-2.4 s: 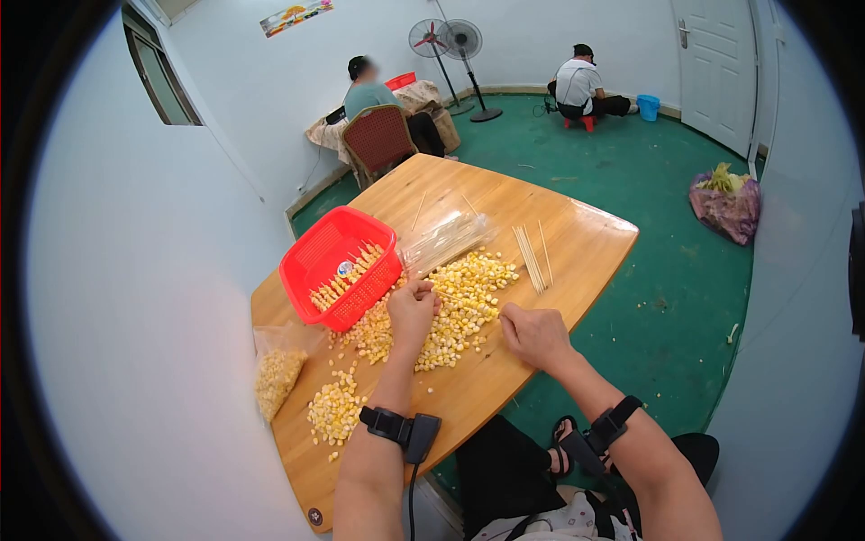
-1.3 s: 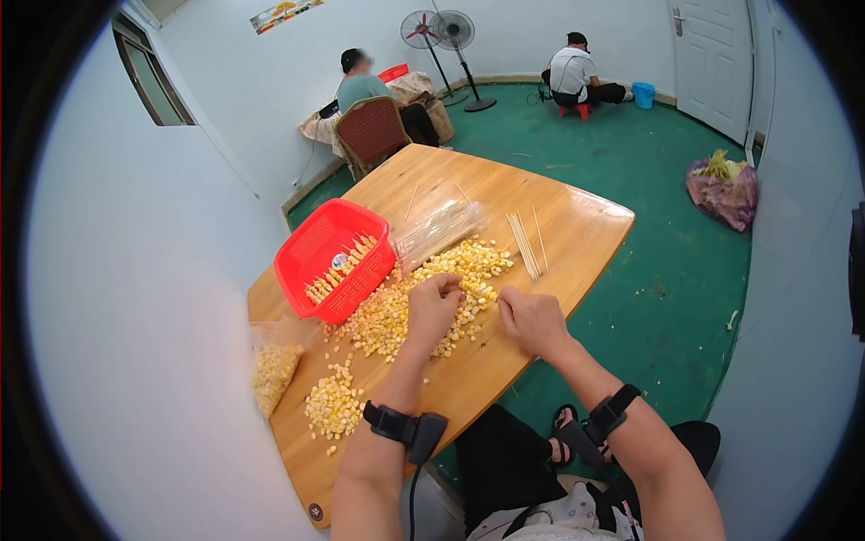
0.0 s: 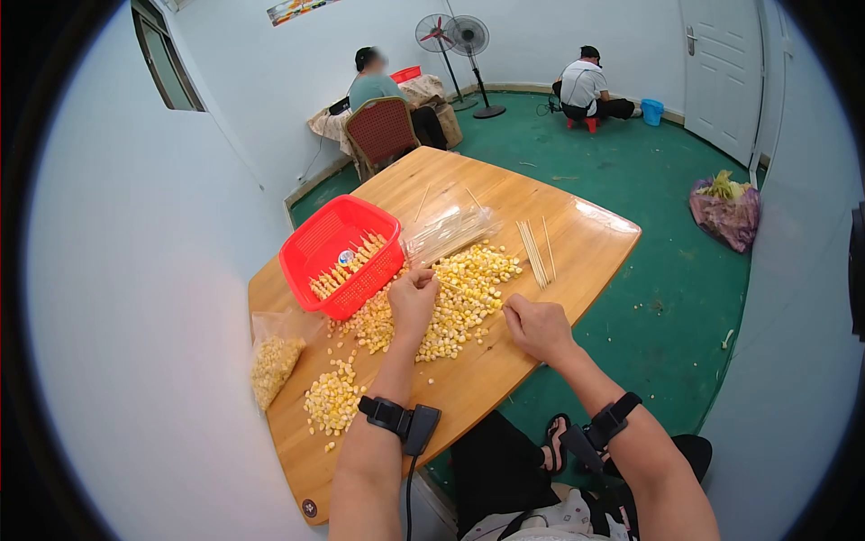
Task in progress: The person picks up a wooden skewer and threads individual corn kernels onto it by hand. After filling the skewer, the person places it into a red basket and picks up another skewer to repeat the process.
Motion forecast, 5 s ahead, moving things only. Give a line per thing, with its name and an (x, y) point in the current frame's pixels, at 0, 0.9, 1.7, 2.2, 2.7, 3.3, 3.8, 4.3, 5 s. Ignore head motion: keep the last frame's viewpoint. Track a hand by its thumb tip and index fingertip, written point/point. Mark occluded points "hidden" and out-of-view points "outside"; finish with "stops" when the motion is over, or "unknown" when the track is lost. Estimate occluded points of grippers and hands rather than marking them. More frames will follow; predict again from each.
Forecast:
left hand: (432, 280)/(428, 275) (436, 278)/(434, 274) (441, 284)/(440, 272) (460, 286)/(464, 277) (434, 288)/(431, 277) (432, 279)/(431, 277) (431, 286)/(434, 277) (439, 291)/(436, 284) (432, 274)/(436, 276)

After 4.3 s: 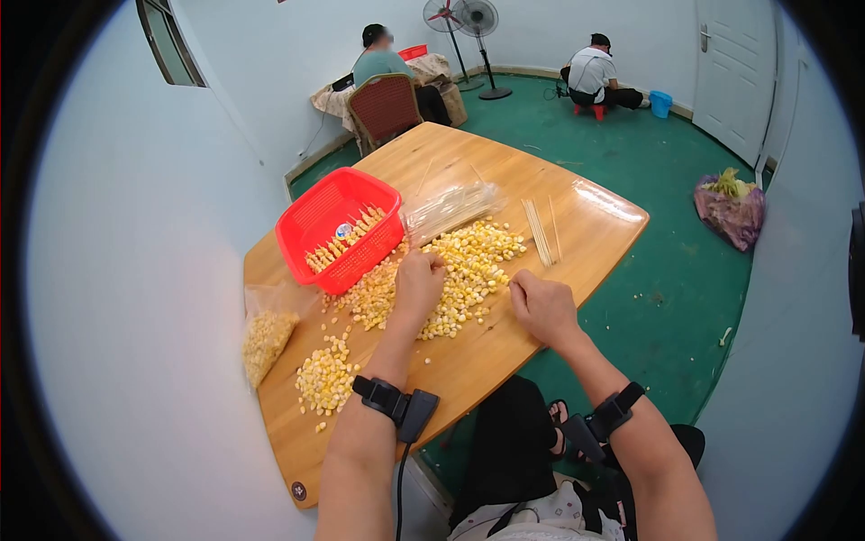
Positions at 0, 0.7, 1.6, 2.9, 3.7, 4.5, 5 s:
left hand: (439, 266)/(437, 260) (432, 248)/(437, 251) (449, 272)/(452, 261) (434, 250)/(435, 242) stops

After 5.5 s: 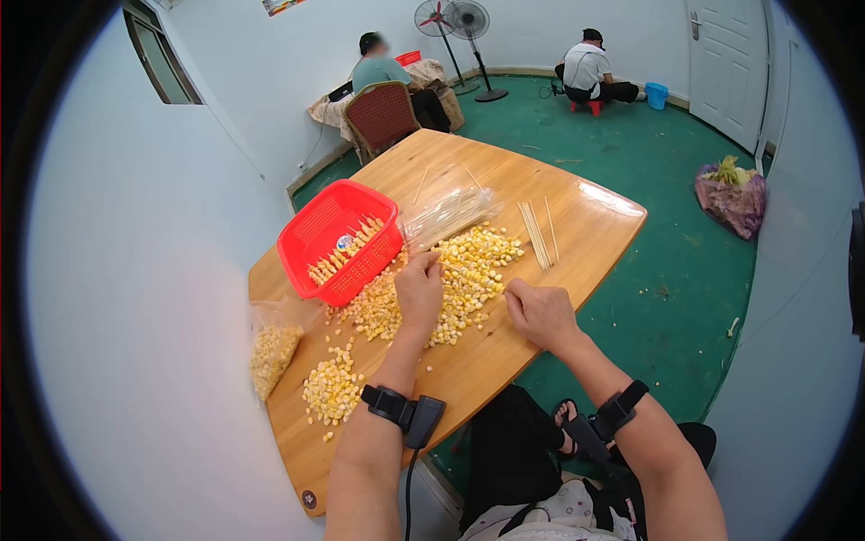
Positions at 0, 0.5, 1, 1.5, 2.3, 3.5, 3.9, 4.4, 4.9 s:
left hand: (433, 264)/(434, 254) (449, 269)/(452, 259) (428, 263)/(429, 249) (435, 274)/(440, 262) (434, 270)/(440, 259) (439, 278)/(436, 271) (434, 267)/(429, 261) stops

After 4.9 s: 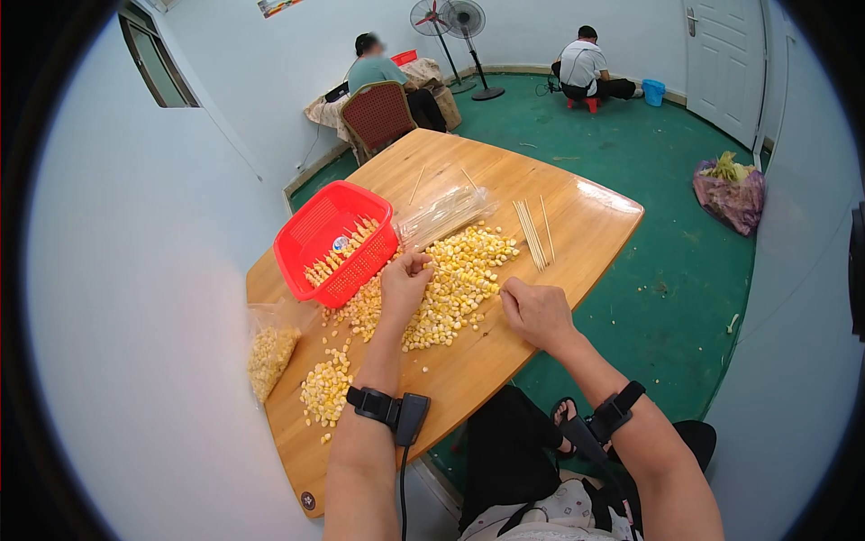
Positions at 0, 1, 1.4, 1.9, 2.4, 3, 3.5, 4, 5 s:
left hand: (429, 269)/(426, 262) (431, 271)/(430, 262) (431, 270)/(431, 262) (424, 255)/(429, 260) (422, 251)/(430, 255) (429, 253)/(432, 257) (439, 256)/(442, 262) (418, 255)/(424, 249) (421, 254)/(425, 250)

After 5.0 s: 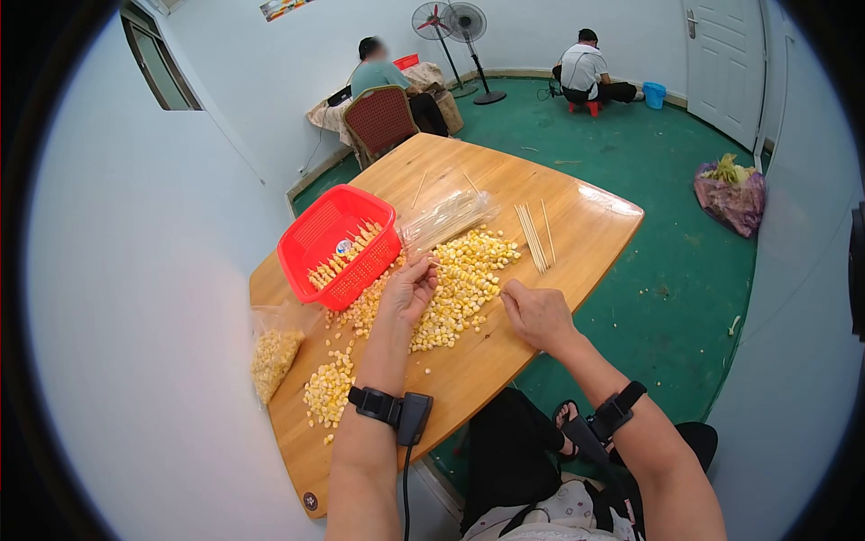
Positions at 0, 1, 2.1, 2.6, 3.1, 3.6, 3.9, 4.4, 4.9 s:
left hand: (423, 257)/(427, 253) (426, 258)/(430, 256) (436, 255)/(440, 259) (441, 257)/(444, 260) (425, 268)/(422, 260) (442, 282)/(445, 271) (439, 280)/(440, 271) (434, 273)/(433, 266) (445, 280)/(442, 274)

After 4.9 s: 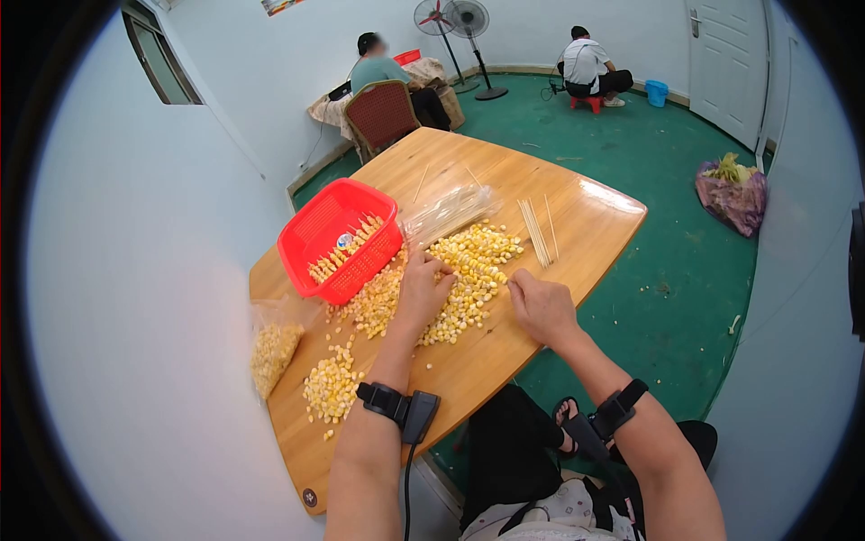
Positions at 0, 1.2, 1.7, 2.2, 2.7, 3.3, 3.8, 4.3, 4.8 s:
left hand: (448, 275)/(445, 269) (433, 259)/(431, 257) (433, 259)/(431, 258) (433, 259)/(432, 257) (432, 260)/(430, 259) (432, 262)/(431, 260) (437, 262)/(438, 260) (445, 264)/(448, 257) (442, 279)/(436, 277)

